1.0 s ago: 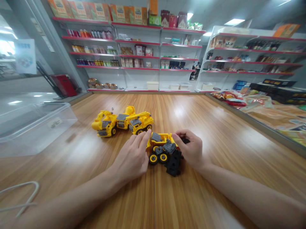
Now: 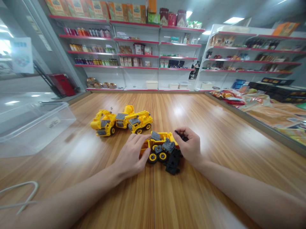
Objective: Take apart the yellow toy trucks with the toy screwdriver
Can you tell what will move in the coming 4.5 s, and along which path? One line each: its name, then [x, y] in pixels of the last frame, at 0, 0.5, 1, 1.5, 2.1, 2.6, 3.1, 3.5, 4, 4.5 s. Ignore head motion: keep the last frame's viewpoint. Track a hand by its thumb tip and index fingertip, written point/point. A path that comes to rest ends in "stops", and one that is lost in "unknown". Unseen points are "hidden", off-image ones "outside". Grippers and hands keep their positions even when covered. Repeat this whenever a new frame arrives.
black toy screwdriver: [183, 136] [183, 133] [184, 132] [183, 132] [179, 134] [177, 136] stops
black toy truck chassis: [174, 162] [174, 162] [174, 162] [174, 162] [175, 164] [175, 164] [176, 166] stops
yellow toy truck body piece: [145, 148] [145, 147] [145, 148] [146, 151] [146, 153] [146, 154] [147, 157] [147, 158] stops
toy wheel axle assembly: [158, 155] [158, 155] [158, 155] [158, 155] [159, 158] [159, 158] [160, 158] [161, 159] stops
left hand: [148, 149]/[152, 138] [146, 146]/[151, 139] [149, 148]/[153, 137] [152, 153]/[157, 139] [153, 155]/[159, 143] [154, 158]/[159, 144] [155, 162]/[162, 147] [157, 162]/[163, 148] [159, 170]/[163, 148] [158, 170]/[163, 151]
right hand: [175, 133]/[175, 133] [177, 132]/[175, 131] [177, 131]/[175, 126] [176, 129]/[173, 129] [174, 132]/[169, 133] [173, 137]/[167, 136] [173, 139]/[167, 141] stops

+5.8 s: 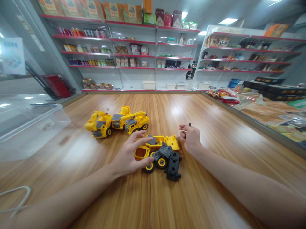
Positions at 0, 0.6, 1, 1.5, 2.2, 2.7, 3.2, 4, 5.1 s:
black toy screwdriver: [190, 125] [184, 131] [182, 133] [181, 134] [186, 132] [171, 144] [172, 135] hidden hidden
left hand: [152, 158]/[154, 140] [153, 166]/[155, 143] [153, 168]/[155, 144] [154, 172]/[156, 146] [154, 168]/[155, 145] [154, 167]/[156, 145] [154, 168]/[156, 144] [154, 166]/[155, 144] [155, 174]/[156, 142]
right hand: [182, 129]/[180, 128] [178, 134]/[172, 133] [176, 138]/[167, 136] [174, 140]/[165, 139] [179, 132]/[171, 132] [167, 147]/[170, 150] [165, 134]/[167, 137] [183, 163]/[173, 160] [178, 155]/[160, 142]

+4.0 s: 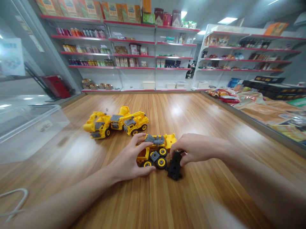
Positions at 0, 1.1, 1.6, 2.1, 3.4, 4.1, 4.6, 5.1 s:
black toy truck chassis: [175, 165] [175, 167] [176, 167] [179, 164] [174, 159] [172, 159] [174, 160] [208, 159]
yellow toy truck body piece: [143, 156] [145, 157] [144, 156] [144, 156] [146, 158] [146, 157] [148, 157] [184, 153]
yellow and gray loader part with scoop: [163, 141] [158, 139] [163, 140] [163, 140] [163, 139] [163, 139] [164, 140] [195, 141]
toy wheel axle assembly: [154, 161] [155, 162] [156, 161] [156, 161] [155, 161] [154, 161] [155, 162] [191, 159]
left hand: [153, 167]/[154, 145] [154, 175]/[155, 143] [155, 173]/[155, 144] [154, 174]/[155, 144] [156, 177]/[157, 146] [155, 172]/[157, 147] [156, 171]/[159, 148] [196, 169]/[195, 147]
right hand: [183, 164]/[172, 161] [178, 156]/[160, 142] [186, 165]/[175, 161] [187, 162]/[183, 158] [182, 173]/[163, 141] [178, 175]/[161, 142] [179, 174]/[162, 141] [214, 172]/[193, 140]

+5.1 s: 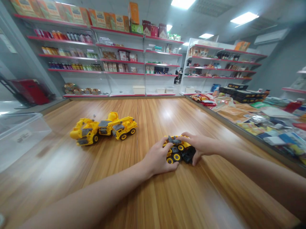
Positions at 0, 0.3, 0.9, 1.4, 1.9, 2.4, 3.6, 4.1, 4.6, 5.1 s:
black toy screwdriver: hidden hidden hidden hidden [152, 142] [146, 142] [149, 142] [148, 141] [147, 140] [147, 139]
yellow toy crane truck: [125, 128] [125, 128] [125, 128] [125, 128] [125, 128] [125, 128] [133, 133] stops
black toy truck chassis: [188, 155] [209, 141] [226, 136] stops
yellow toy truck body piece: [169, 151] [193, 135] [200, 132] [207, 129] [204, 131] stops
yellow and gray loader part with scoop: [178, 141] [201, 132] [219, 129] stops
toy wheel axle assembly: [174, 156] [199, 142] [215, 135] [213, 138] stops
left hand: [177, 164]/[177, 145] [202, 149]/[199, 136] [220, 141]/[217, 130] [211, 129]/[204, 121] [144, 150]/[148, 146] [122, 141]/[111, 132] [130, 142]/[127, 138] [129, 143]/[127, 139] [134, 141]/[130, 134] [135, 146]/[131, 130]
right hand: [193, 165]/[177, 140] [212, 148]/[197, 130] [226, 142]/[215, 126] [223, 135]/[220, 119] [150, 142]/[149, 143] [144, 143]/[142, 144] [143, 143]/[140, 139] [141, 141]/[139, 145] [141, 141]/[144, 149] [141, 138]/[140, 140]

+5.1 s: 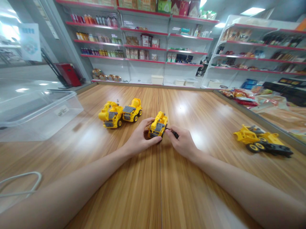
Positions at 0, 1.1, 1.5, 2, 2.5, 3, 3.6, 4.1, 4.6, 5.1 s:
black toy screwdriver: [174, 133] [173, 139] [172, 141] [168, 137] [167, 135] [167, 134] [169, 135] stops
yellow toy crane truck: [158, 127] [158, 135] stops
left hand: [160, 138]/[157, 121] [161, 143]/[161, 131] [161, 143]/[161, 131] [162, 145]/[162, 132] [161, 145]/[163, 128] stops
right hand: [167, 131]/[165, 133] [168, 140]/[166, 140] [168, 139]/[168, 143] [168, 140]/[171, 145] [169, 136]/[171, 141] [169, 135]/[168, 137] [170, 136]/[167, 136] [169, 137]/[167, 137] stops

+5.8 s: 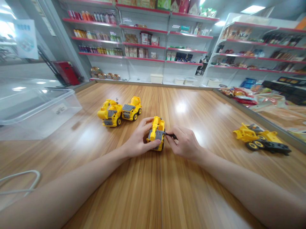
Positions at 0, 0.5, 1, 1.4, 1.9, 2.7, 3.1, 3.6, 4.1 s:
yellow toy crane truck: [157, 132] [157, 132] [155, 131] [158, 125] [158, 125] [158, 125] [161, 130] [161, 131] [162, 132]
small gray toy screw: hidden hidden [164, 134] [157, 155] [157, 159] [150, 158] stops
left hand: [160, 142]/[162, 127] [160, 143]/[162, 126] [153, 130]/[155, 125] [153, 125]/[152, 121] [157, 133]/[153, 123] [157, 133]/[154, 121] [161, 139]/[159, 127] [153, 129]/[153, 130] [159, 140]/[159, 128]
right hand: [168, 136]/[168, 136] [166, 137]/[166, 135] [166, 138]/[166, 136] [160, 156]/[158, 153] [160, 161]/[155, 157] [164, 142]/[161, 137] [167, 135]/[163, 130] [168, 136]/[164, 132] [172, 136]/[164, 127]

